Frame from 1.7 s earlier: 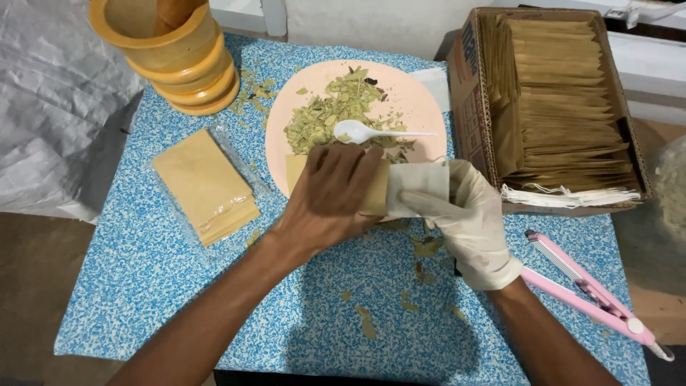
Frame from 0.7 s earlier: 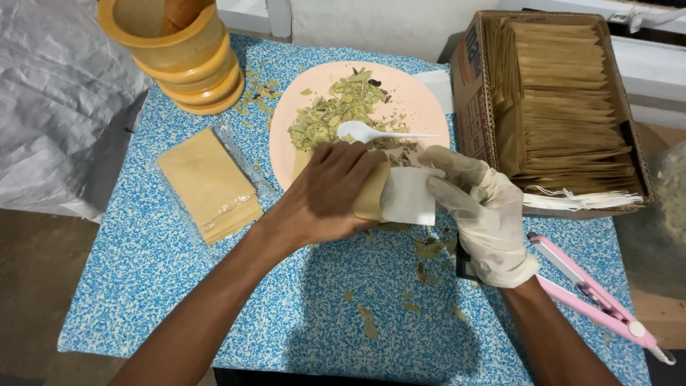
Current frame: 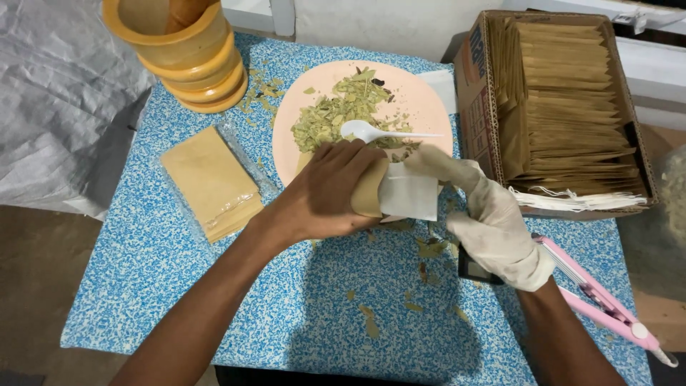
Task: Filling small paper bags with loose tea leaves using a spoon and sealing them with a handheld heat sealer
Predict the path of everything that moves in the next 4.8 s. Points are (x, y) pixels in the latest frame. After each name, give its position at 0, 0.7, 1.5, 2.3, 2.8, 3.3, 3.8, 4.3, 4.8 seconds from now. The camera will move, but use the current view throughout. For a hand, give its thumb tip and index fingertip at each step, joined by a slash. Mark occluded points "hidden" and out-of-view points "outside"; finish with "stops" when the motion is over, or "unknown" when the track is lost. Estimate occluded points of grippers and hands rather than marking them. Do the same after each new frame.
brown paper pouch: (343, 186) (349, 196) (352, 207) (354, 211) (355, 213) (356, 215) (368, 201) (371, 218) (373, 217)
white tea bag: (407, 193) (408, 212) (400, 227) (396, 235) (399, 238) (401, 240) hidden hidden hidden
left hand: (388, 221)/(387, 160) (390, 238)/(394, 174) (401, 259)/(398, 188) (401, 266)/(398, 197) (402, 272)/(402, 200) (393, 261)/(399, 204) (385, 238)/(401, 182) (381, 246)/(409, 204) (380, 246)/(410, 198)
right hand: (421, 206)/(416, 171) (415, 221)/(413, 196) (392, 237)/(401, 178) (396, 236)/(385, 207) (401, 240)/(392, 206) (401, 241)/(395, 202) (400, 236)/(396, 193) (399, 243)/(371, 220) (399, 254)/(382, 227)

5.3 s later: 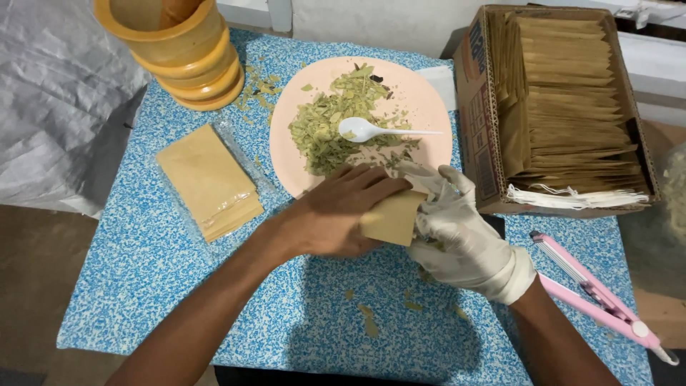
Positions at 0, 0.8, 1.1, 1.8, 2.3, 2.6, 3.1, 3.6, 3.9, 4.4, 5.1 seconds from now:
brown paper pouch: (372, 211) (373, 211) (374, 216) (373, 212) (372, 212) (374, 213) (370, 206) (368, 202) stops
left hand: (376, 240)/(412, 188) (375, 237)/(411, 185) (374, 239)/(410, 190) (372, 239)/(408, 186) (371, 245)/(405, 186) (374, 247)/(408, 187) (370, 242)/(403, 176) (373, 239)/(400, 174) stops
right hand: (403, 237)/(382, 217) (408, 234)/(382, 219) (409, 243)/(383, 221) (399, 239)/(380, 214) (416, 211)/(404, 176) (409, 222)/(392, 196) (381, 246)/(386, 202) (388, 242)/(408, 212) (389, 238)/(402, 208) (397, 239)/(395, 211) (392, 241)/(398, 213)

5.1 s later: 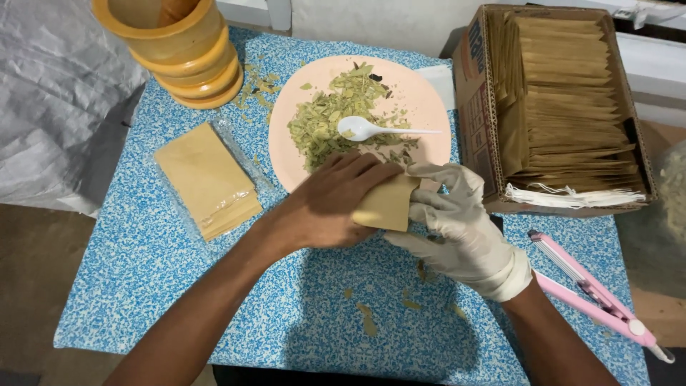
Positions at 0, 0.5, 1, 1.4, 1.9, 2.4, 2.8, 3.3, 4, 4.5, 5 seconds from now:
brown paper pouch: (364, 197) (363, 195) (362, 195) (364, 196) (361, 181) (371, 188) (380, 196) (382, 201) (382, 208) (405, 187) (402, 185)
left hand: (372, 227)/(401, 170) (371, 228)/(402, 169) (371, 229)/(401, 168) (372, 228)/(401, 165) (374, 216)/(397, 145) (377, 212)/(401, 155) (382, 210)/(412, 168) (420, 232)/(412, 161) (404, 206)/(384, 179) (361, 157)/(363, 155) (367, 154)/(365, 166)
right hand: (390, 240)/(396, 213) (390, 239)/(396, 206) (395, 239)/(401, 209) (389, 239)/(394, 209) (429, 187)/(434, 169) (388, 211)/(398, 166) (379, 207)/(389, 180) (398, 209)/(400, 184) (388, 222)/(388, 198) (409, 208)/(410, 183) (404, 209)/(409, 177)

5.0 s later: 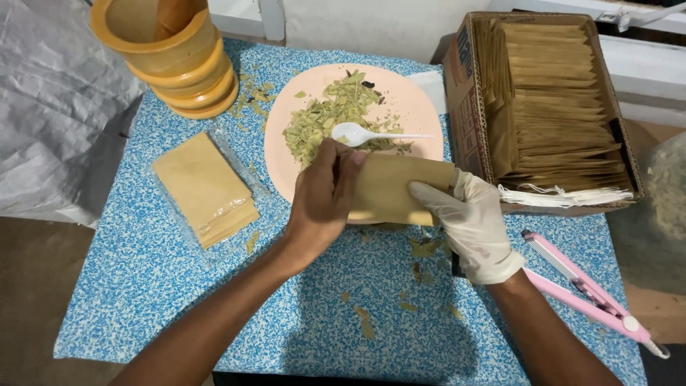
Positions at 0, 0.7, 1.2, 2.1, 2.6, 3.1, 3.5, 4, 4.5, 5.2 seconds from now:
brown paper pouch: (396, 188) (392, 195) (390, 207) (396, 197) (394, 207) (395, 221) stops
left hand: (360, 158)/(359, 170) (370, 162)/(370, 163) (387, 185)/(390, 185) (387, 181)/(383, 192) (391, 182)/(378, 199) (400, 200)/(376, 214) (399, 192)/(373, 215) (399, 193)/(378, 213) (388, 179)/(373, 202) (383, 174)/(373, 197)
right hand: (398, 212)/(403, 180) (405, 211)/(408, 178) (403, 214)/(406, 188) (420, 202)/(425, 169) (412, 211)/(411, 184) (422, 188)/(412, 195) (413, 204)/(410, 190) (410, 213)/(411, 191) (408, 214)/(411, 195) (413, 211)/(407, 205)

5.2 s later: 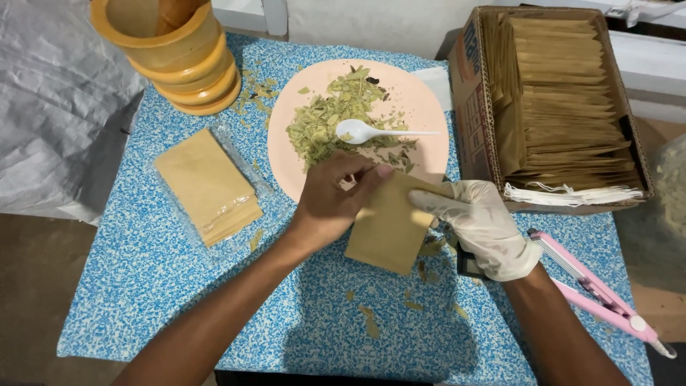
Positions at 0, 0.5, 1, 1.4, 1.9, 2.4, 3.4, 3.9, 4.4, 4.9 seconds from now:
brown paper pouch: (394, 220) (396, 221) (399, 233) (398, 230) (394, 223) (390, 213) (388, 239) (394, 237) (398, 235) (400, 221)
left hand: (386, 172)/(376, 195) (388, 175)/(377, 195) (396, 187)/(391, 193) (392, 184)/(388, 192) (386, 178)/(379, 192) (381, 175)/(375, 192) (398, 193)/(397, 191) (394, 184)/(387, 185) (388, 176)/(377, 182) (390, 181)/(384, 190)
right hand: (416, 210)/(411, 204) (414, 211)/(404, 190) (406, 218)/(404, 190) (415, 209)/(402, 189) (419, 209)/(404, 188) (414, 204)/(402, 185) (403, 211)/(400, 203) (406, 214)/(405, 199) (414, 212)/(409, 191) (427, 200)/(419, 184)

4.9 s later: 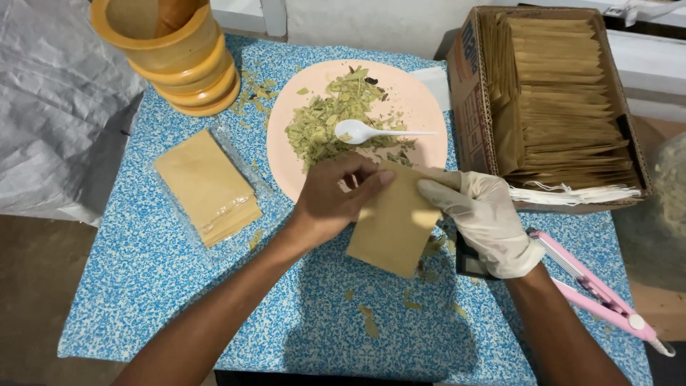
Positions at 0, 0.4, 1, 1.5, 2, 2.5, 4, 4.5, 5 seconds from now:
brown paper pouch: (399, 220) (401, 214) (403, 214) (398, 199) (385, 187) (342, 148) (385, 198) (381, 191) (380, 190)
pink handheld heat sealer: (592, 295) (592, 295) (592, 295) (592, 295) (592, 295) (592, 295) (587, 290) (566, 263) (480, 196)
left hand: (389, 180)/(382, 189) (387, 176)/(387, 154) (387, 181)/(387, 152) (388, 179)/(391, 186) (379, 167)/(384, 166) (335, 132)/(336, 131) (384, 182)/(387, 176) (377, 170)/(382, 164) (376, 168)/(381, 164)
right hand: (426, 199)/(418, 184) (423, 196)/(415, 177) (422, 189)/(420, 176) (430, 184)/(425, 171) (435, 171)/(430, 156) (402, 169)/(401, 155) (537, 290)/(560, 241) (543, 251)/(536, 210) (425, 179)/(414, 156)

